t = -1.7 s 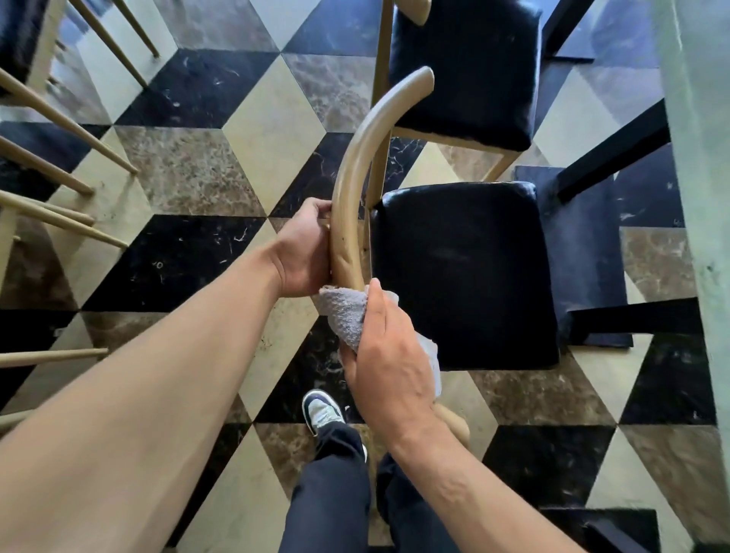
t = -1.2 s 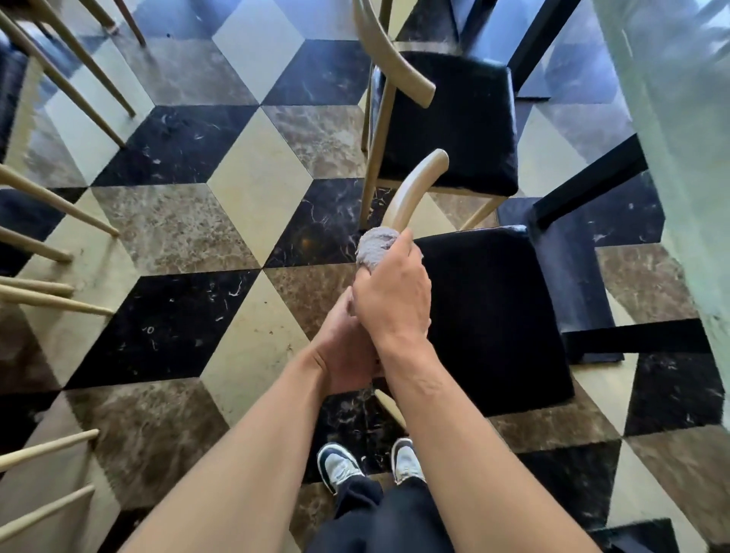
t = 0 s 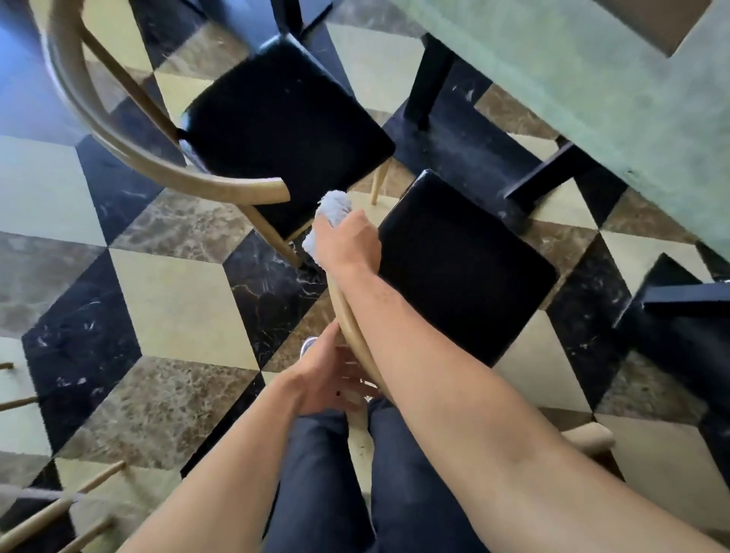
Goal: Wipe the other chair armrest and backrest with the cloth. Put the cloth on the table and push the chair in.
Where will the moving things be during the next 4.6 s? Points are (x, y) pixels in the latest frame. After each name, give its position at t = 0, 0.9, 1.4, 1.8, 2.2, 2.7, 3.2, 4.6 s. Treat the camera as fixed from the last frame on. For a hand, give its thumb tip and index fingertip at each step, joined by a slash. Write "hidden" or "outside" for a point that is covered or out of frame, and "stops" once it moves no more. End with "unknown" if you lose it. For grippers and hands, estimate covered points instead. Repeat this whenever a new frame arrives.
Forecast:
grey cloth: (330, 214) (489, 170) outside outside outside outside outside outside
left hand: (349, 318)/(375, 363) (489, 145)/(489, 161) outside outside outside outside outside (30, 24)/(32, 9)
right hand: (325, 212)/(344, 223) (536, 103)/(524, 113) outside outside outside outside outside (212, 171)/(267, 174)

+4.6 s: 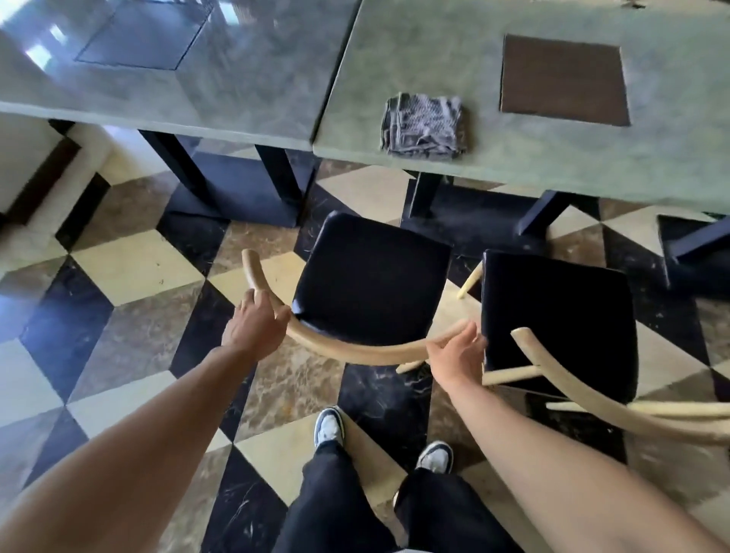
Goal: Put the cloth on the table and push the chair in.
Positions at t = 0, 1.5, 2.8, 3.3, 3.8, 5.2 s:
wooden chair with black seat: (367, 285) (371, 282) (385, 233) (385, 233) (383, 227) (396, 218)
left hand: (286, 311)/(268, 300) (280, 288)/(271, 288) (325, 186)/(316, 184) (326, 187)/(318, 187) (327, 181)/(318, 188) (623, 292)/(613, 304)
right hand: (433, 342)/(466, 325) (428, 324)/(438, 311) (454, 211)/(465, 213) (453, 208)/(466, 204) (455, 201)/(463, 209) (715, 361)/(702, 373)

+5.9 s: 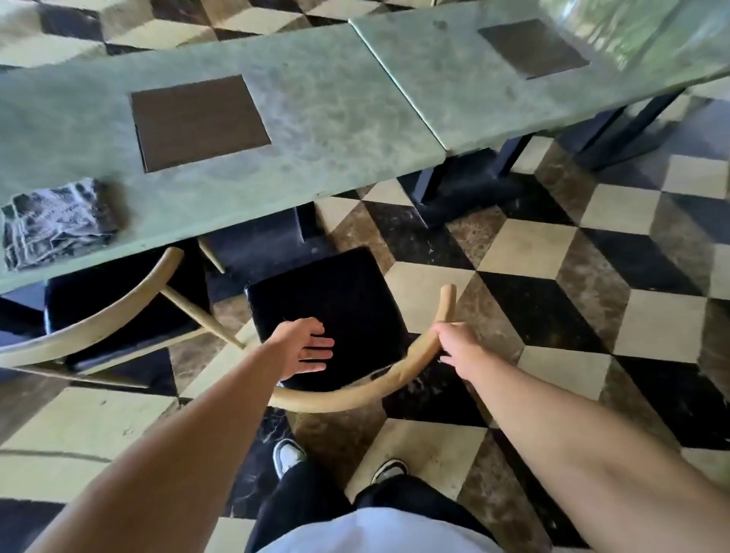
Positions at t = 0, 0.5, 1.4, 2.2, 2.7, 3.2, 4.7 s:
wooden chair with black seat: (336, 319) (328, 323) (335, 328) (313, 277) (304, 277) (301, 280) (301, 269)
left hand: (321, 328)/(326, 332) (283, 361)/(294, 366) (299, 386)/(289, 391) (261, 292)/(254, 293) (243, 270)/(233, 274) (237, 266)/(226, 273) (239, 249)/(242, 268)
right hand: (434, 329)/(440, 329) (420, 319)/(432, 325) (427, 322)/(435, 322) (385, 242)/(395, 244) (363, 225)/(376, 226) (354, 224)/(366, 228) (353, 210)/(365, 223)

